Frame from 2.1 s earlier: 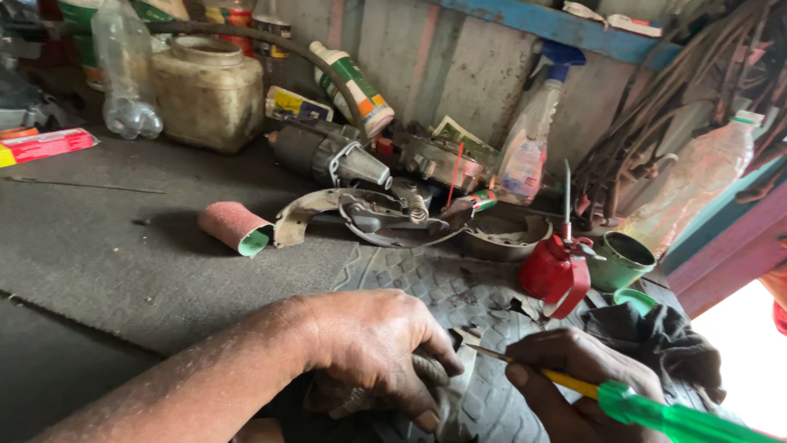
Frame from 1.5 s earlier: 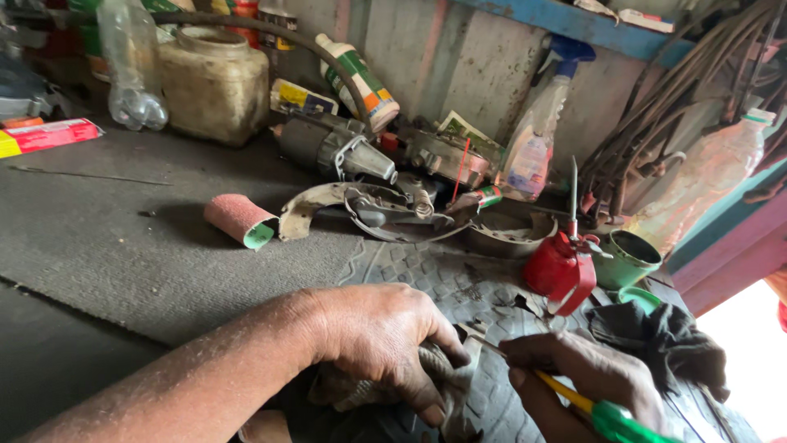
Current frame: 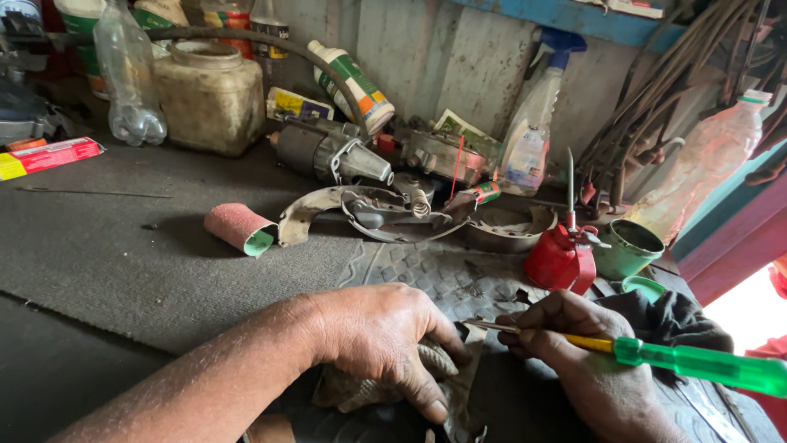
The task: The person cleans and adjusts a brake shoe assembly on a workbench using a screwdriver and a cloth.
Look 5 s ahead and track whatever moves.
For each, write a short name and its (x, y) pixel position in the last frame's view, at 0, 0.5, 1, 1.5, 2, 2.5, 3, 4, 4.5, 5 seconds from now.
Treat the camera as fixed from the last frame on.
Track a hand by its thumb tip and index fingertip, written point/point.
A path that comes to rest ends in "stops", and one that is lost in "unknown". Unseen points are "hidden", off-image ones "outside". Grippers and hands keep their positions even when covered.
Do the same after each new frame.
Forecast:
green-handled screwdriver with yellow shaft: (617, 348) (621, 349) (623, 352) (608, 357) (628, 348) (615, 353) (609, 356) (618, 397) (613, 391) (607, 429)
left hand: (427, 423)/(461, 362) (427, 426)/(459, 361) (427, 425)/(461, 362) (427, 421)/(459, 360) (427, 425)/(460, 361) (428, 425)/(460, 359) (427, 424)/(459, 361) (425, 422)/(462, 358) (428, 422)/(463, 358) (427, 419)/(453, 334)
right hand: (530, 336)/(528, 328) (531, 337)/(529, 328) (535, 339)/(528, 332) (524, 341)/(523, 333) (536, 331)/(532, 326) (528, 339)/(526, 332) (521, 335)/(518, 335) (532, 358)/(529, 348) (527, 365)/(521, 350) (530, 384)/(520, 366)

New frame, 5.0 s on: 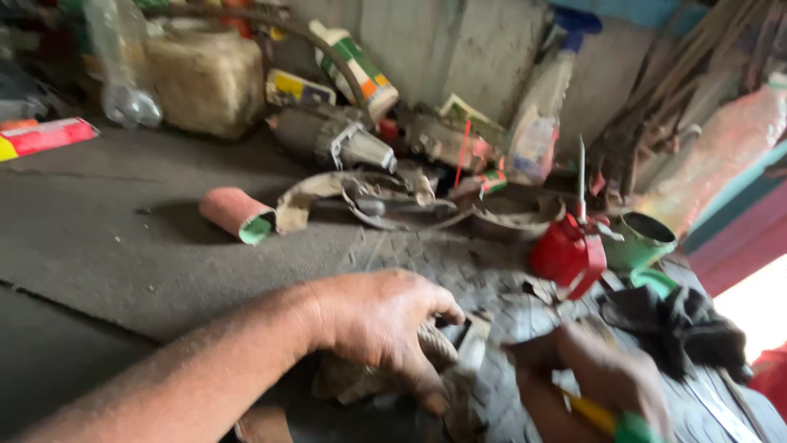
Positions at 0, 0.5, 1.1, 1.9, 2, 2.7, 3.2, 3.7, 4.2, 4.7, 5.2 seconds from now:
green-handled screwdriver with yellow shaft: (610, 423) (601, 427) (627, 405) (626, 417) (606, 425) (605, 424) (596, 415) (604, 408) (609, 411) (606, 409) (612, 420)
left hand: (428, 412)/(455, 326) (425, 414)/(454, 357) (425, 414)/(464, 350) (429, 417)/(463, 347) (424, 418)/(461, 351) (426, 416)/(465, 351) (428, 415)/(469, 349) (423, 412)/(458, 336) (421, 415)/(459, 341) (426, 416)/(464, 343) (429, 419)/(468, 350)
right hand: (532, 378)/(522, 359) (523, 367)/(519, 354) (534, 359)/(522, 338) (546, 365)/(537, 350) (541, 371)/(543, 371) (532, 371)/(533, 363) (526, 368)/(518, 343) (535, 366)/(529, 347) (527, 360)/(523, 341) (530, 367)/(528, 353) (528, 367)/(527, 351)

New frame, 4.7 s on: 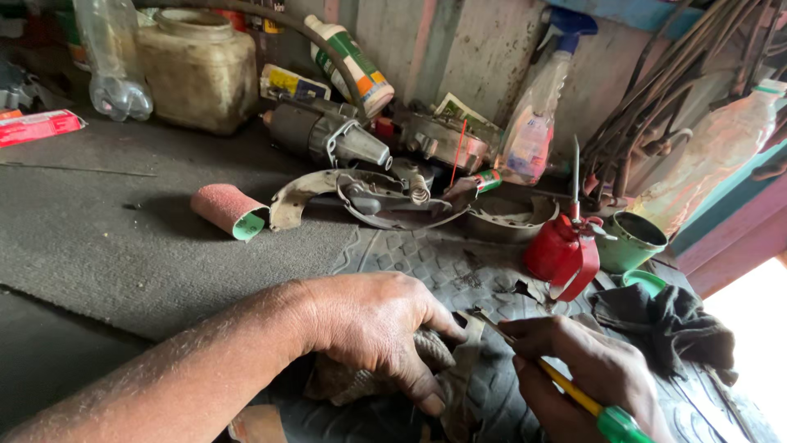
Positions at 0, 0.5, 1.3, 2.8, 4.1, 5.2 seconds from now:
green-handled screwdriver with yellow shaft: (599, 411) (605, 422) (593, 429) (592, 425) (605, 396) (603, 355)
flat metal brake lever: (459, 374) (461, 379) (460, 380) (457, 378) (461, 378) (446, 362)
dirty grey-brown cloth: (368, 379) (370, 384) (368, 384) (365, 383) (370, 388) (434, 340)
left hand: (422, 417)/(461, 345) (425, 420)/(464, 352) (422, 419)/(459, 347) (420, 421)/(460, 354) (422, 422)/(461, 348) (486, 312)/(485, 305)
right hand: (524, 369)/(523, 355) (523, 369)/(522, 353) (521, 372)/(524, 365) (525, 373)/(522, 363) (530, 357)/(523, 333) (528, 323)/(533, 311)

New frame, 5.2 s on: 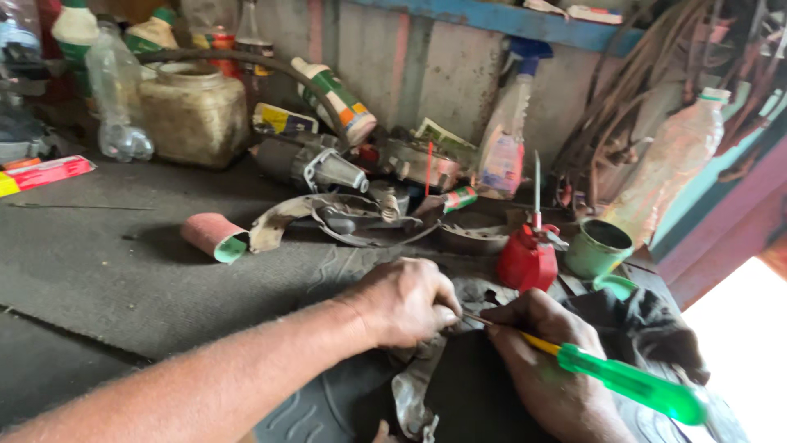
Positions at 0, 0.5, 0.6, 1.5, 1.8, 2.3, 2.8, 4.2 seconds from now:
green-handled screwdriver with yellow shaft: (566, 354) (564, 351) (553, 350) (609, 348) (584, 415) (562, 366) hidden (522, 431)
flat metal brake lever: (419, 369) (420, 367) (419, 369) (439, 378) (420, 383) (420, 383) (423, 392) (426, 397)
dirty grey-brown cloth: (407, 348) (418, 338) (416, 339) (386, 399) (371, 429) (348, 419) (346, 404) (351, 403)
left hand: (455, 319)/(456, 312) (447, 293)/(443, 294) (446, 293)/(444, 294) (433, 407)/(407, 377) (428, 397)/(390, 365) (418, 406)/(392, 350) (415, 396)/(398, 349) (424, 392)/(405, 353)
right hand: (494, 327)/(500, 316) (489, 323)/(499, 311) (485, 325)/(494, 307) (520, 317)/(515, 309) (521, 354)/(520, 352) (491, 344)/(486, 323) (517, 414)/(518, 407) (480, 406)/(478, 372)

